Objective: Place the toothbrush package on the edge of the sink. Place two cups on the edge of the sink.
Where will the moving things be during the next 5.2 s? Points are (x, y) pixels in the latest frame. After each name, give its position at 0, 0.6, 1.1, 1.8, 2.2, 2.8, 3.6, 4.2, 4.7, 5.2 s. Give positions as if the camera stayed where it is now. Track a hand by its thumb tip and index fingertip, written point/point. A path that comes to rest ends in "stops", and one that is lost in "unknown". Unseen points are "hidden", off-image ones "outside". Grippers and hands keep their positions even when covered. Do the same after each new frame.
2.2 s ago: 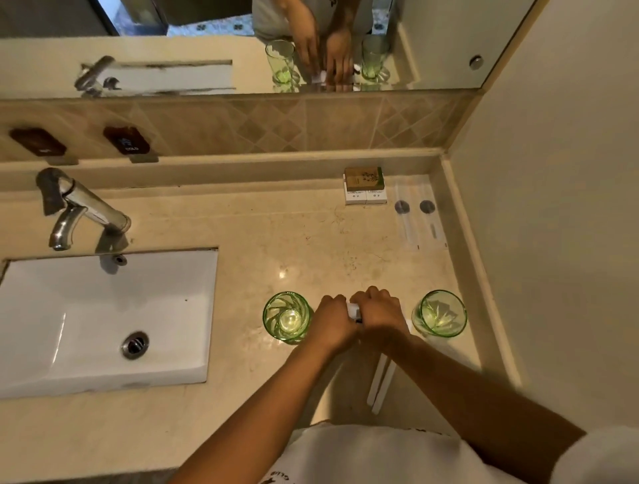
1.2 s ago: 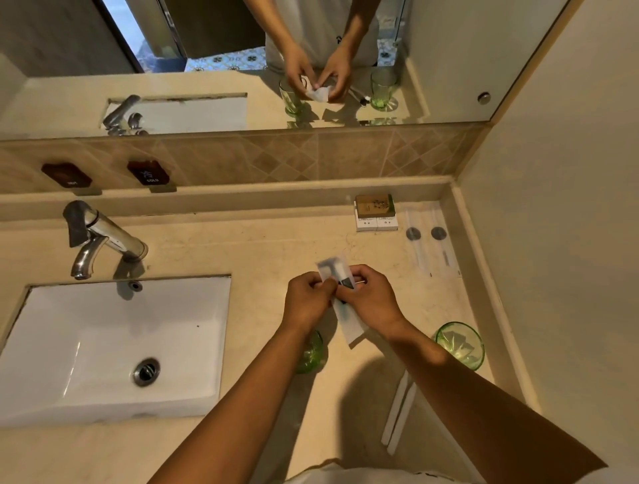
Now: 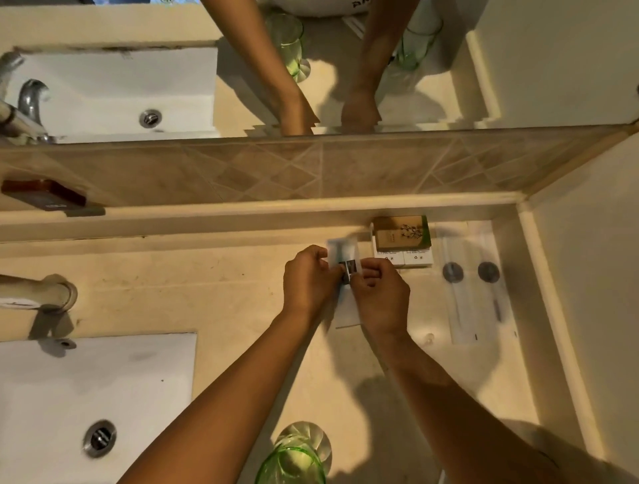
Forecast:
clear plastic toiletry packet: (344, 282) (345, 279) (346, 268) (345, 264) (345, 256) stops
left hand: (340, 266)/(331, 259) (336, 303)/(337, 274) (338, 292)/(337, 263) (349, 285)/(348, 264) (385, 267)/(378, 262) (380, 265)/(379, 251) (334, 366)/(329, 341) outside/(255, 460) outside outside/(272, 483)
right hand: (352, 271)/(361, 262) (354, 292)/(352, 270) (346, 287)/(349, 260) (389, 273)/(393, 257) (416, 276)/(429, 261) (414, 268)/(428, 255) (379, 392)/(375, 372) outside/(338, 464) outside outside/(308, 478)

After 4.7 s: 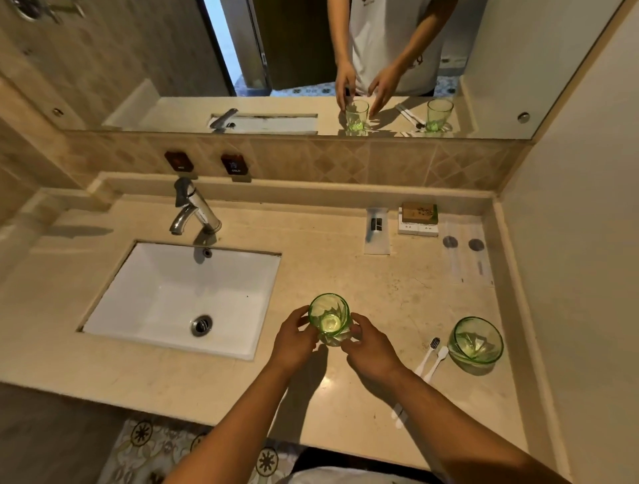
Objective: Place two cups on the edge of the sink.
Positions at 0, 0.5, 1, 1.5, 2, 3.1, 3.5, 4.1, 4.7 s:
green glass cup: (329, 318) (333, 319) (324, 277) (330, 222) (337, 208) stops
green glass cup: (474, 343) (474, 343) (474, 343) (474, 343) (474, 343) (474, 343) (474, 343) (469, 338) (362, 259)
left hand: (319, 326)/(315, 308) (314, 340)/(319, 308) (306, 294)/(305, 270) (316, 230)/(318, 211) (324, 217)/(328, 204) (356, 280)/(360, 273) (431, 343)/(437, 314) (450, 347)/(448, 324) (346, 271)/(341, 253)
right hand: (343, 343)/(346, 318) (338, 342)/(339, 313) (316, 285)/(319, 263) (325, 229)/(332, 216) (330, 216)/(338, 201) (390, 273)/(392, 262) (509, 347)/(511, 341) (501, 349)/(491, 332) (370, 269)/(378, 243)

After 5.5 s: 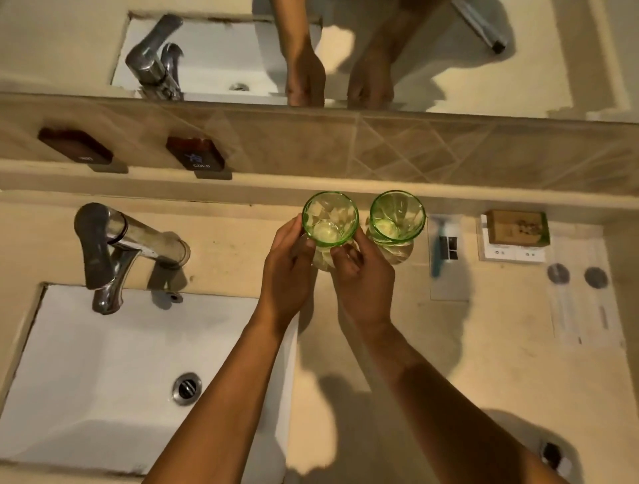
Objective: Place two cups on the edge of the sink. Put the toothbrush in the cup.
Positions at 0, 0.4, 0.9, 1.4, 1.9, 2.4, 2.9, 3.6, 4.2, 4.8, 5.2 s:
white toothbrush with black bristles: outside outside outside outside outside outside (507, 385) (458, 200) (439, 195) (427, 198) (427, 199)
left hand: (309, 240)/(313, 216) (303, 237)/(308, 213) (307, 241)/(301, 214) (411, 394)/(421, 373) outside/(515, 467) outside/(485, 461) (348, 341)/(335, 311) (344, 322)/(330, 289) stops
right hand: (334, 247)/(347, 223) (331, 247)/(343, 224) (330, 251)/(334, 226) (494, 400)/(489, 386) outside outside (499, 371)/(506, 370) (458, 196)/(448, 202) (444, 184)/(435, 195) (430, 188)/(425, 195) (427, 191)/(426, 203)

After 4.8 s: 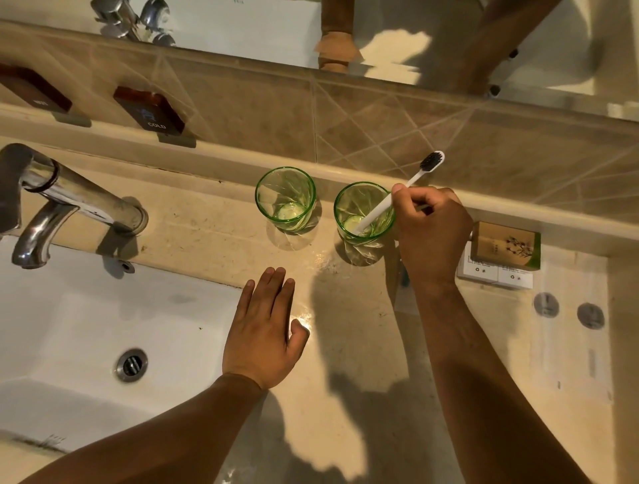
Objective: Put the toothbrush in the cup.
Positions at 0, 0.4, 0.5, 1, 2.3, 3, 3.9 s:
white toothbrush with black bristles: outside outside outside outside (361, 333) (325, 167) (305, 175)
right hand: (402, 183)/(398, 191) (399, 186)/(397, 200) (400, 187)/(397, 201) (451, 358)/(444, 358) (359, 322)/(360, 328) (330, 163)/(322, 173) (310, 172)/(302, 187)

